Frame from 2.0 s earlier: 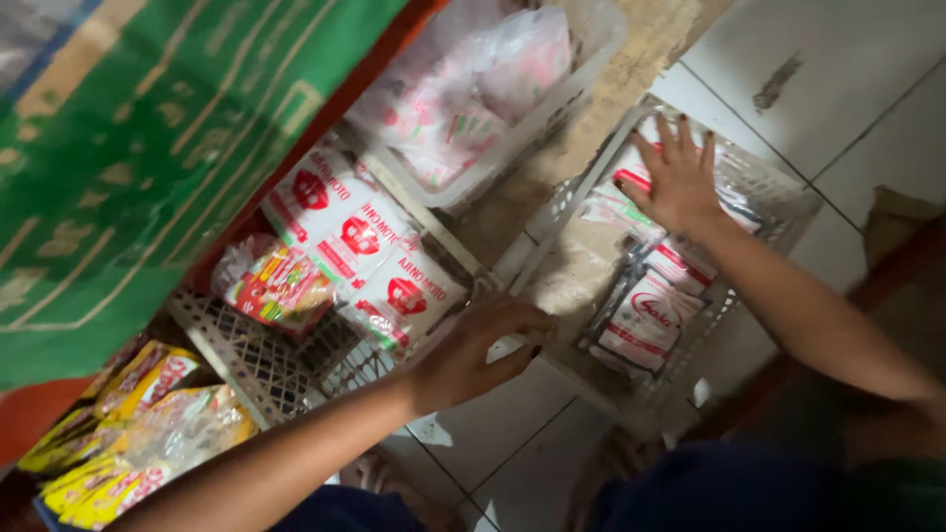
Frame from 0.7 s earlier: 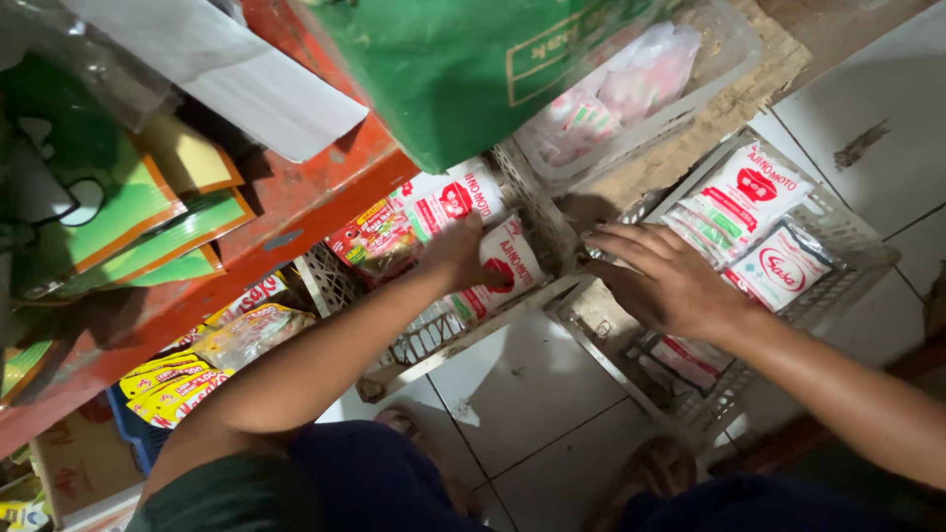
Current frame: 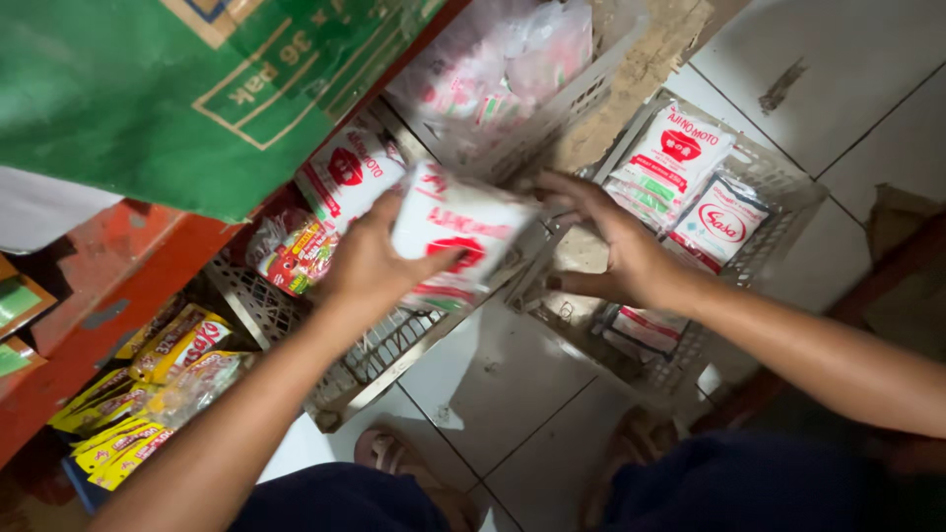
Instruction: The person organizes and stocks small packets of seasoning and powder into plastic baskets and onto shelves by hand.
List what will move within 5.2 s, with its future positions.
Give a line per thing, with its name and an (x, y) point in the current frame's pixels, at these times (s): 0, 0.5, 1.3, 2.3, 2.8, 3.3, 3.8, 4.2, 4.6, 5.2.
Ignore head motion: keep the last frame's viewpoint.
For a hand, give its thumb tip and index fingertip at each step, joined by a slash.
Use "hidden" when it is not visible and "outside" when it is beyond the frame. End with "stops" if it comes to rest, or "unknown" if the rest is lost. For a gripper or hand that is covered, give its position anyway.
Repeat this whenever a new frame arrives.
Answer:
white Ajinomoto packet: (455, 244) (622, 279) (591, 238) (564, 241) (563, 290) hidden hidden hidden hidden hidden
white Ajinomoto packet: (347, 171) (347, 171) (347, 171) (452, 196) (522, 212) (609, 236) (593, 232) (580, 236) (527, 257) (527, 257)
white Ajinomoto packet: (379, 213) (379, 213) (379, 213) (379, 213) (379, 213) (379, 213) (379, 213) (379, 213) (381, 211) (397, 236)
left hand: (457, 257)/(419, 216) (539, 306)/(539, 269) (541, 324)/(548, 308) (319, 187)/(316, 166) (491, 272)/(495, 242) (542, 316)/(550, 287) (535, 328)/(552, 298) (524, 320)/(539, 283) (383, 220)/(352, 209) (394, 239)/(366, 208)
right hand: (553, 286)/(542, 185) (629, 257)/(613, 227) (604, 271)/(591, 236) (571, 239)/(565, 219) (563, 201)/(535, 196) (614, 233)/(613, 185) (580, 274)/(575, 226) (585, 264)/(579, 233) (546, 215)/(524, 199) (545, 225)/(527, 212)

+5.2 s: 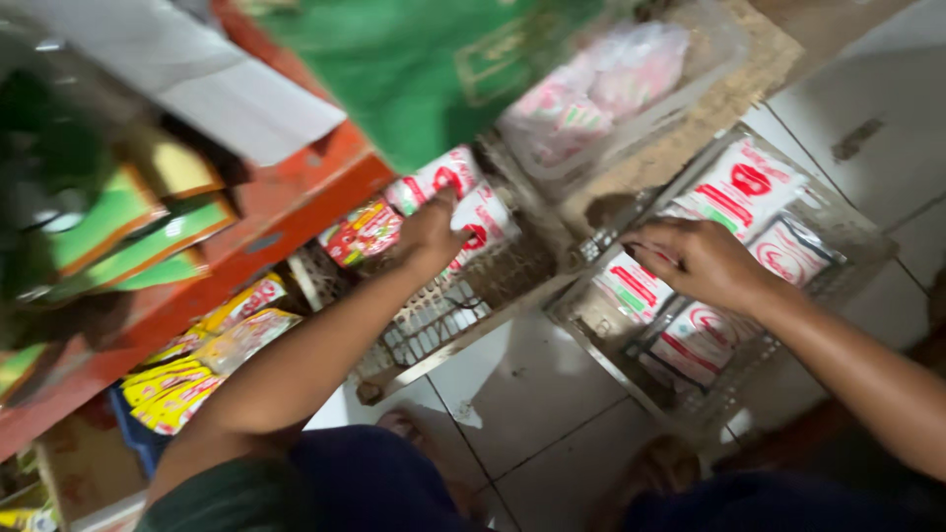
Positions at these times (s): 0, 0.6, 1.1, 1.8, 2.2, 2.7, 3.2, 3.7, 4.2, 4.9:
white Ajinomoto packet: (476, 231) (661, 256) (669, 273) (645, 273) (641, 264) (641, 264) (641, 264) (641, 264) hidden hidden
white Ajinomoto packet: (439, 182) (439, 182) (439, 182) (439, 182) (445, 209) (445, 199) (455, 187) (641, 261) (687, 269) (653, 267)
beige slotted plastic basket: (433, 273) (433, 273) (433, 273) (433, 273) (433, 273) (433, 273) (433, 273) (433, 273) (433, 273) (424, 234)
left hand: (472, 233)/(453, 196) (627, 278)/(618, 239) (611, 299)/(622, 271) (599, 296)/(608, 266) (435, 150)/(430, 132) (435, 140)/(418, 115) (432, 190)/(424, 165) (600, 248)/(591, 228) (588, 290)/(582, 233) (516, 327)/(484, 305)
right hand: (641, 257)/(625, 239) (660, 295)/(650, 255) (695, 270)/(694, 242) (639, 296)/(638, 253) (660, 234)/(651, 206) (652, 235)/(641, 214) (669, 238)/(656, 220) (672, 283)/(658, 248) (701, 271)/(720, 226) (642, 286)/(648, 236)

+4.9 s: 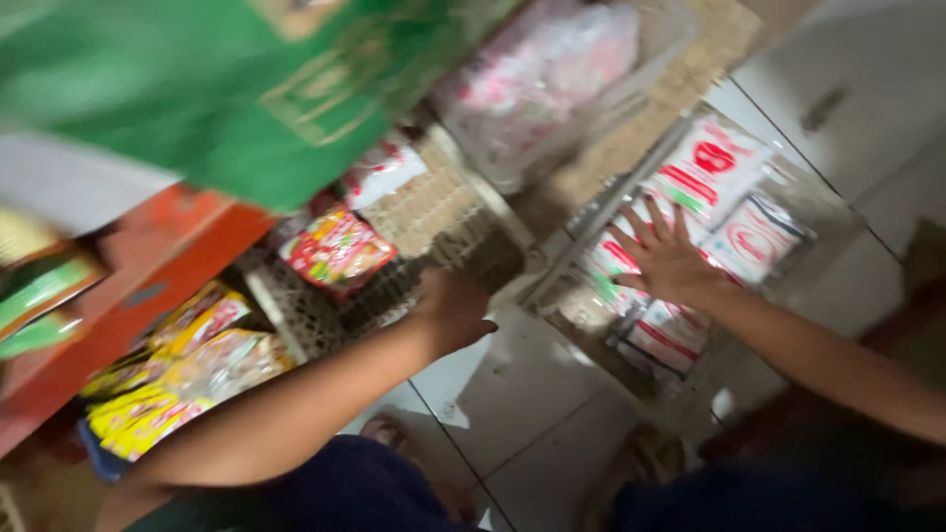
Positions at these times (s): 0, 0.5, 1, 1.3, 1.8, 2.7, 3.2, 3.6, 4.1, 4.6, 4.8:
white Ajinomoto packet: (627, 254) (647, 224) (647, 224) (647, 224) (647, 224) (647, 224) (647, 224) (647, 224) (647, 224) hidden hidden
white Ajinomoto packet: hidden hidden hidden hidden hidden hidden hidden (611, 310) (734, 228) (669, 239) (651, 249)
white Ajinomoto packet: hidden hidden hidden hidden hidden hidden (520, 266) (571, 292) (570, 303) (588, 317) (589, 319)
white Ajinomoto packet: (381, 170) (381, 170) (381, 170) (381, 170) (381, 170) (379, 209) (472, 283) (513, 294) (515, 304) (528, 315) (529, 318)
beige slotted plastic basket: (389, 248) (389, 247) (390, 261) (403, 288) (416, 281) stops
left hand: (494, 332)/(460, 313) (479, 314)/(461, 316) (473, 314)/(450, 318) (482, 364)/(464, 360) (494, 327)/(463, 327) (400, 239)/(420, 232) (457, 265)/(471, 250) (502, 273)/(520, 268) (507, 297)/(508, 251) (524, 304)/(515, 243) (523, 310)/(516, 246)
right hand: (618, 274)/(619, 223) (615, 219)/(602, 185) (487, 201)/(479, 176) (489, 244)/(494, 210) (450, 220)/(457, 190) (394, 212)/(385, 152) (539, 319)/(537, 267) (608, 263)/(608, 240) (764, 199)/(746, 193) (684, 310)/(656, 285) (659, 264)/(651, 240)

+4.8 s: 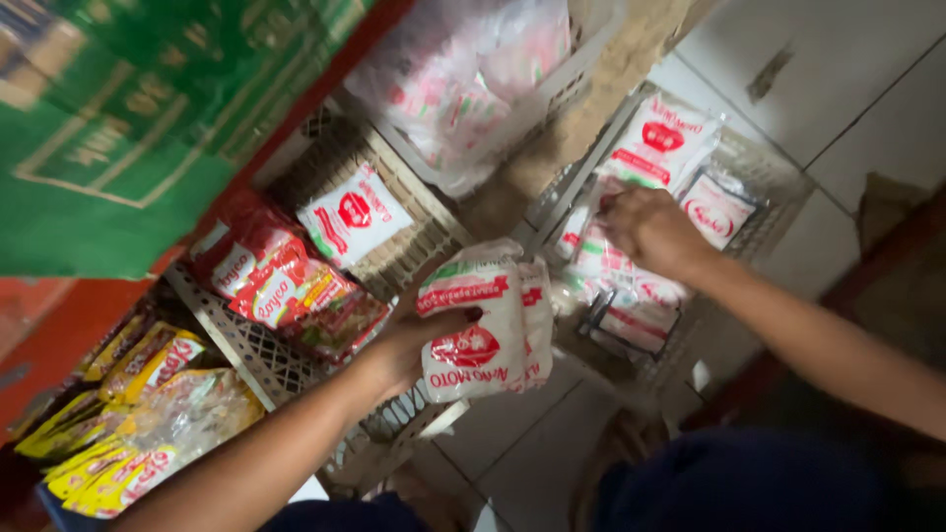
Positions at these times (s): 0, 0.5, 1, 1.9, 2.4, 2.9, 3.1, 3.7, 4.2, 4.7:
white Ajinomoto packet: (596, 236) (596, 229) (604, 218) (604, 218) (604, 218) (604, 218) (604, 218) (604, 218) (604, 218) hidden
white Ajinomoto packet: (535, 319) (533, 323) (528, 321) (546, 307) (665, 128) (707, 119) (682, 131) (669, 134) (646, 125) (646, 125)
white Ajinomoto packet: (471, 330) (470, 332) (464, 330) (484, 314) (481, 305) (488, 308) (490, 308) (485, 309) (505, 284) (595, 243)
left hand: (465, 321)/(455, 255) (468, 323)/(460, 259) (464, 321)/(456, 256) (484, 306)/(468, 250) (465, 293)/(466, 254) (475, 302)/(473, 257) (478, 302)/(477, 259) (471, 296)/(466, 252) (478, 293)/(475, 259) (454, 291)/(465, 276)
right hand: (610, 248)/(600, 225) (594, 273)/(578, 225) (624, 283)/(643, 255) (543, 278)/(522, 256) (704, 85)/(687, 82) (724, 102)/(708, 97) (624, 164)/(613, 149) (631, 191)/(610, 163) (538, 273)/(520, 243) (611, 242)/(587, 231)

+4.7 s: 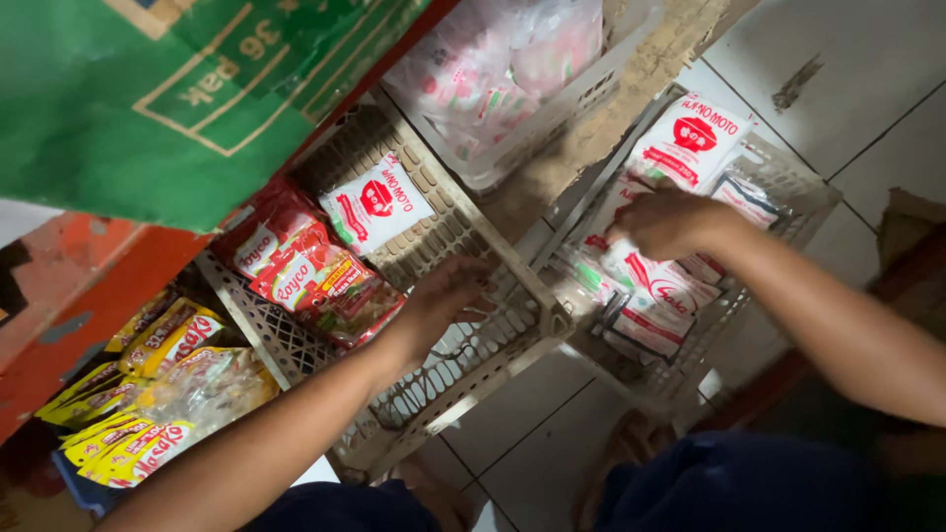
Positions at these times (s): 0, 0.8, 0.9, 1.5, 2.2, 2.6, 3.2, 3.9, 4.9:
white Ajinomoto packet: (621, 248) (599, 258) (594, 254) (619, 245) (601, 242) stops
white Ajinomoto packet: (374, 202) (378, 212) (378, 208) (391, 201) (387, 199) (374, 210) (377, 208) (387, 206) (401, 221)
left hand: (477, 285)/(489, 271) (398, 242)/(365, 193) (392, 243)/(360, 195) (397, 238)/(363, 178) (395, 234)/(365, 193) (392, 238)/(357, 194) (394, 239)/(361, 194) (406, 242)/(353, 190) (427, 250)/(384, 189)
right hand: (636, 249)/(610, 236) (610, 240)/(596, 207) (609, 240)/(597, 208) (601, 253)/(597, 217) (651, 201)/(631, 176) (620, 205)/(597, 181) (624, 205)/(604, 186) (606, 229)/(597, 200) (583, 231)/(564, 186)

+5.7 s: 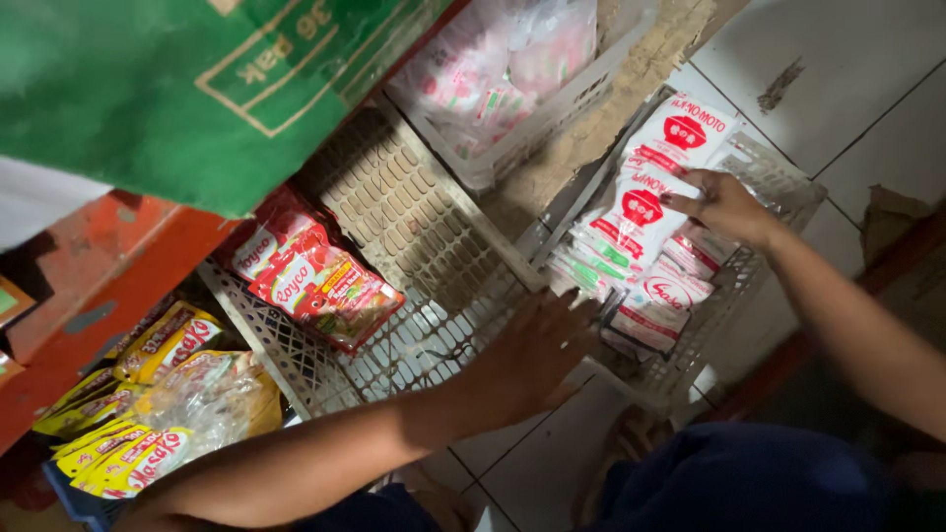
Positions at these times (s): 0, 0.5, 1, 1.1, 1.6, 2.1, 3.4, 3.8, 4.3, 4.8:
white Ajinomoto packet: (637, 211) (604, 214) (547, 247) stops
beige slotted plastic basket: (387, 281) (387, 281) (377, 310) (370, 304) (338, 256) (353, 245) stops
gray plastic basket with seasoning packets: (673, 248) (673, 248) (673, 248) (673, 248) (673, 248) (651, 257) (721, 218) (747, 205) (739, 194) (739, 196)
left hand: (576, 392)/(591, 333) (555, 393)/(574, 352) (513, 372)/(532, 345) (482, 356)/(511, 336) (437, 294)/(452, 259) (546, 339)/(554, 318) (657, 266)/(667, 222) (690, 246)/(699, 199) (658, 269)/(653, 217) (624, 274)/(624, 243)
right hand: (667, 198)/(671, 180) (587, 227)/(587, 181) (530, 325)/(529, 271) (522, 300)/(514, 248) (453, 233)/(439, 201) (619, 241)/(608, 213) (746, 286)/(778, 268) (782, 260)/(804, 241) (786, 255)/(828, 237) (748, 280)/(786, 246)

